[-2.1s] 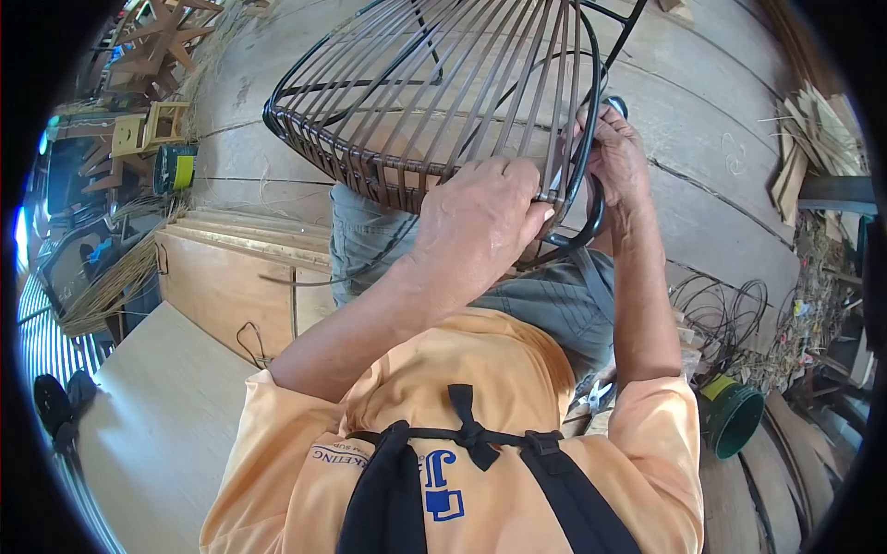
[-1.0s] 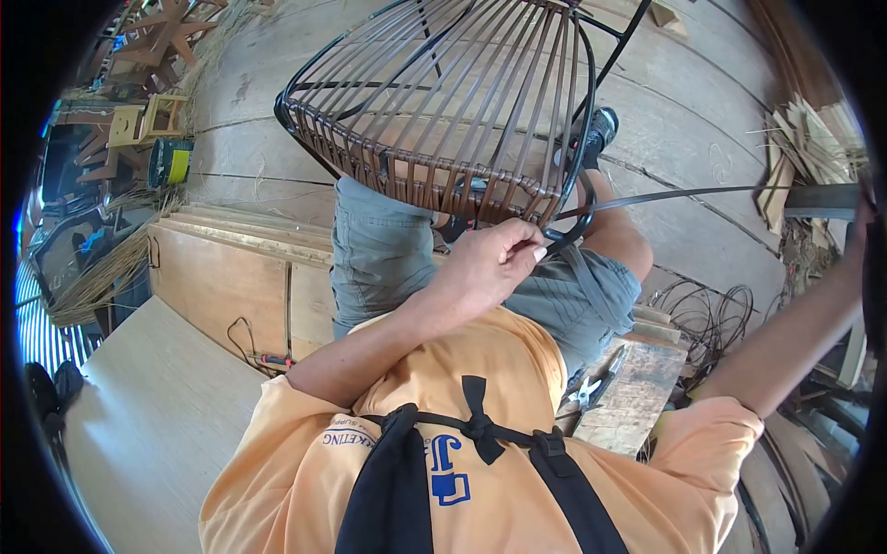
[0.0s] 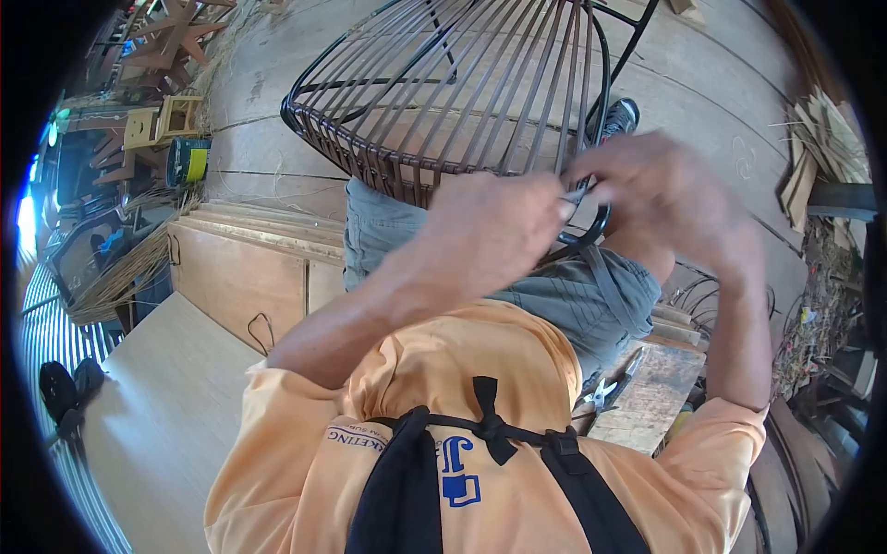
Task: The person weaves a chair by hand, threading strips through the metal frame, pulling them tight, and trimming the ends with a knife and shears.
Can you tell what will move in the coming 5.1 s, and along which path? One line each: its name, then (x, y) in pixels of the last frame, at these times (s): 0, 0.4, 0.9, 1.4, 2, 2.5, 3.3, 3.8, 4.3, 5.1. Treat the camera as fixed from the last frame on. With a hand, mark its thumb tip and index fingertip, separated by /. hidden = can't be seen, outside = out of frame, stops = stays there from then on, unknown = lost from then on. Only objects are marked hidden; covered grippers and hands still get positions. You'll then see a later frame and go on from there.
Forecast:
long brown weaving strip: (575, 194) (656, 116) (551, 220) (435, 277) (467, 352) (475, 349) (462, 340) (476, 347) (436, 339) (497, 288)
left hand: (552, 211)/(540, 211) (519, 239)/(510, 240) (544, 247)/(528, 240) (263, 412)/(262, 412) (486, 271)/(506, 267) (536, 240)/(550, 243) (528, 241)/(558, 227) (516, 218)/(558, 233) (516, 199)/(552, 225) (502, 231)/(522, 227)
right hand: (599, 194)/(591, 175) (650, 162)/(638, 156) (594, 183)/(586, 180) (499, 309)/(493, 306) (560, 274)/(547, 268) (563, 256)/(550, 253) (516, 311)/(502, 306) (525, 272)/(514, 263) (541, 280)/(510, 297) (560, 186)/(542, 191)

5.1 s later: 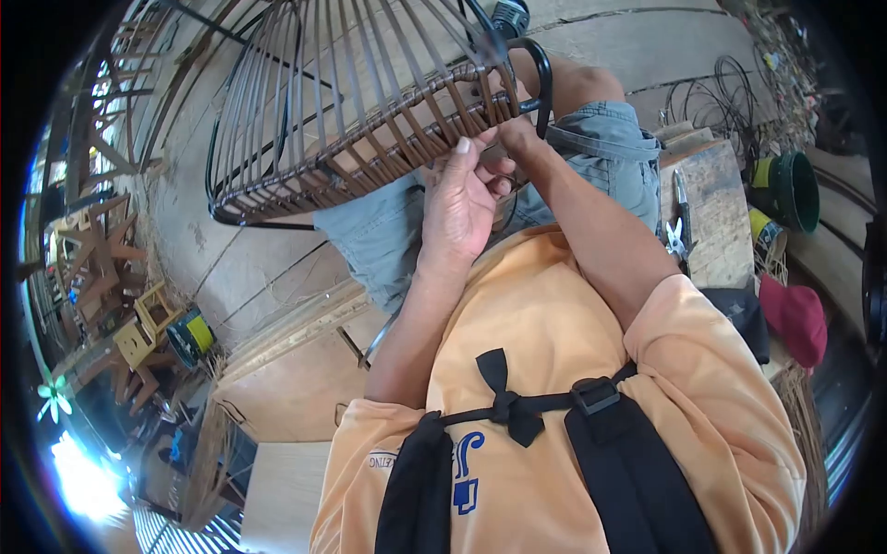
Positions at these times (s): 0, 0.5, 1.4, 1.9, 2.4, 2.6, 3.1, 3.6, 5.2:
long brown weaving strip: (510, 211) (486, 114) (438, 55) (511, 9) (439, 40) (443, 44) (442, 51) (436, 47) outside
left hand: (465, 139)/(481, 129) (505, 153)/(522, 151) (467, 129)/(502, 114) (466, 130)/(500, 110) (467, 130)/(500, 113) (466, 129)/(498, 114) (473, 128)/(496, 113) (478, 134)/(505, 119) (462, 137)/(486, 128)
right hand: (487, 80)/(477, 99) (474, 108)/(465, 127) (554, 153)/(545, 161) (556, 17)/(538, 9) (483, 50)/(465, 51) (486, 61)/(464, 57) (483, 52)/(470, 52) (484, 57)/(467, 62) unknown

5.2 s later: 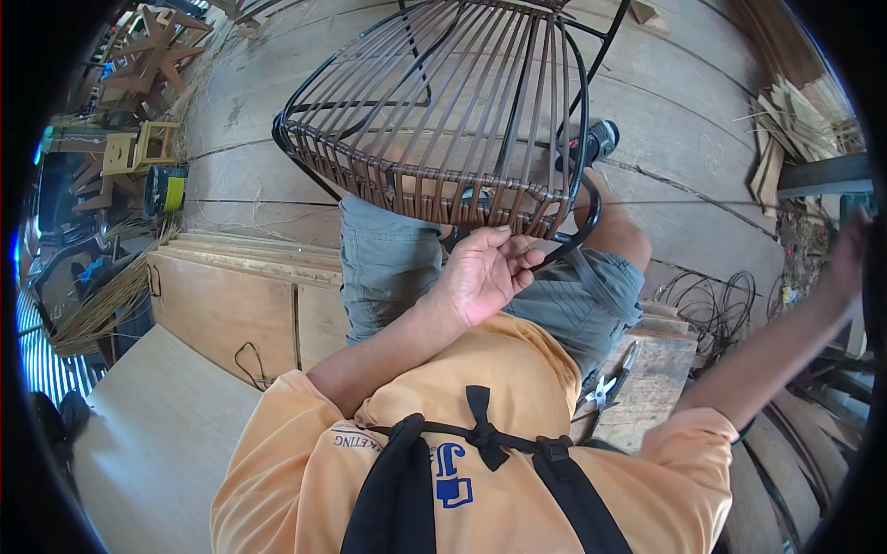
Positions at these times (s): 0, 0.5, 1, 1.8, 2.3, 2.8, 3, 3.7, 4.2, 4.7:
long brown weaving strip: (665, 180) (666, 198) (667, 218) (546, 165) (536, 179) (536, 250) (535, 253) (655, 345) (594, 323) (513, 286)

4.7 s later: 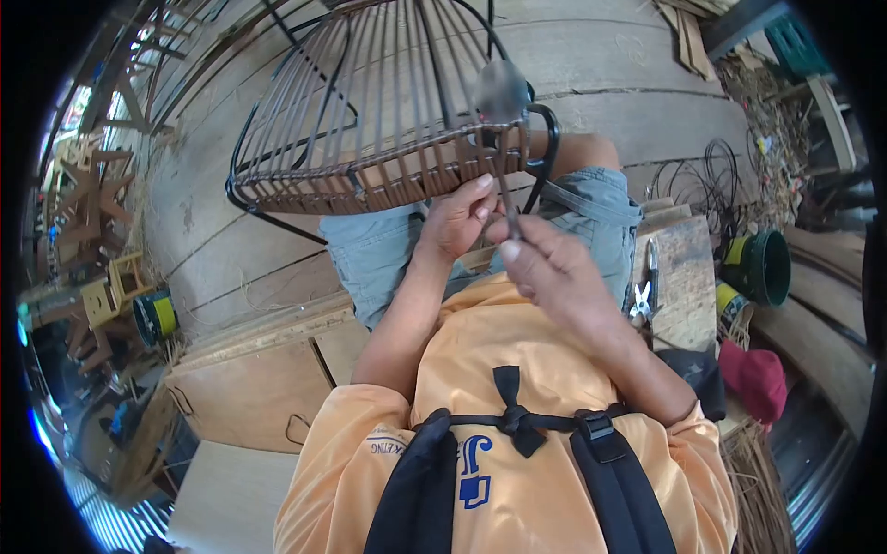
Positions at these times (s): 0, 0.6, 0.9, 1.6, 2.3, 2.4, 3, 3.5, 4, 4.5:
long brown weaving strip: (510, 211) (530, 221) (528, 212) (633, 199) (606, 242) (531, 283) (554, 358) (634, 340) (653, 367) (624, 383)
left hand: (480, 176)/(486, 192) (497, 187)/(506, 185) (499, 203)/(484, 165) (495, 159)/(492, 156) (498, 162)/(491, 148) (493, 154)/(488, 137) (490, 143)/(481, 132) (482, 142)/(473, 137) (480, 149)/(470, 142) (478, 149)/(479, 138)
right hand: (503, 248)/(492, 238) (525, 254)/(528, 253) (533, 255)/(545, 256) (762, 257)/(763, 237) (770, 307)/(770, 300) (729, 279)/(729, 269) (537, 254)/(522, 258) (507, 251)/(498, 254) (500, 250)/(489, 250) (498, 236)/(501, 221)

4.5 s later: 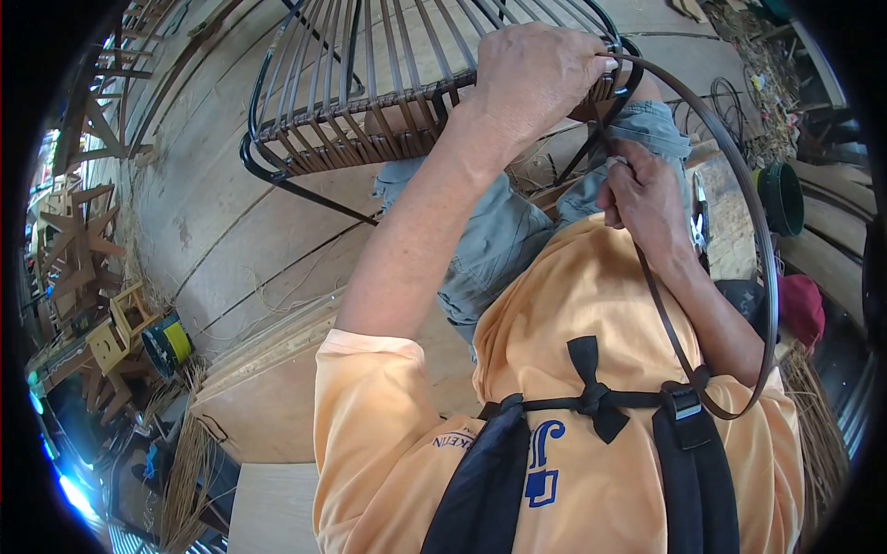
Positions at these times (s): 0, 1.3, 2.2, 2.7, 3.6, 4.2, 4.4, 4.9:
long brown weaving strip: (769, 291) (695, 314) (677, 339) (726, 301) (632, 40) (645, 184) (641, 178) (612, 38)
left hand: (605, 64)/(593, 57) (611, 74)/(594, 59) (609, 128)/(611, 100) (605, 131)/(613, 100) (609, 141)/(607, 106) (606, 132)/(606, 105) (592, 125)/(600, 106) (596, 131)/(598, 106)
right hand: (617, 161)/(606, 148) (609, 144)/(605, 164) (615, 109)/(601, 121) (639, 38)/(627, 32) outside (571, 27)/(561, 31) (576, 36)/(558, 37) outside

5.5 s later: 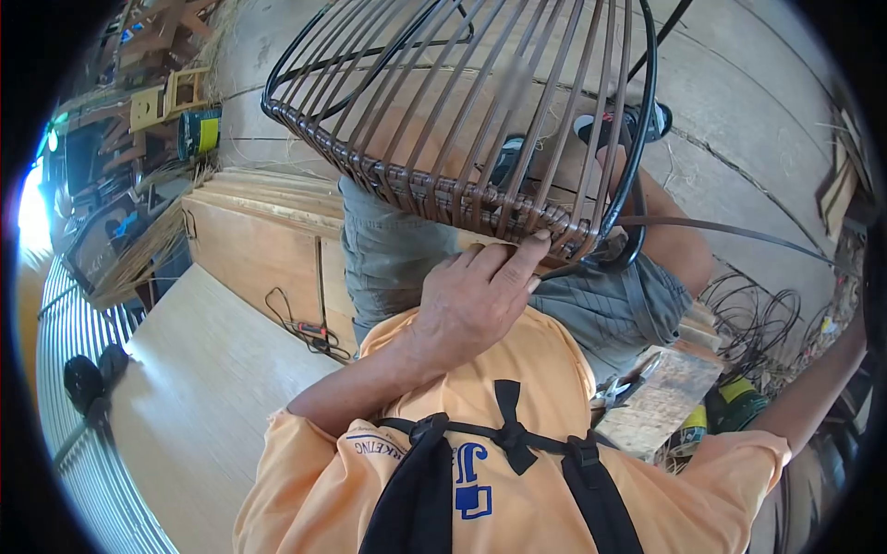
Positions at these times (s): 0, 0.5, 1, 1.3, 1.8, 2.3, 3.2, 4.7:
long brown weaving strip: (735, 231) (632, 170) (608, 181) (580, 201) (568, 219) (558, 230) (658, 147) (694, 300)
left hand: (518, 281)/(535, 241) (518, 258)/(533, 242) (494, 274)/(506, 248) (494, 271)/(503, 242) (491, 298)/(488, 268) (499, 286)/(506, 256) (527, 252)/(539, 237) (518, 268)/(539, 241)

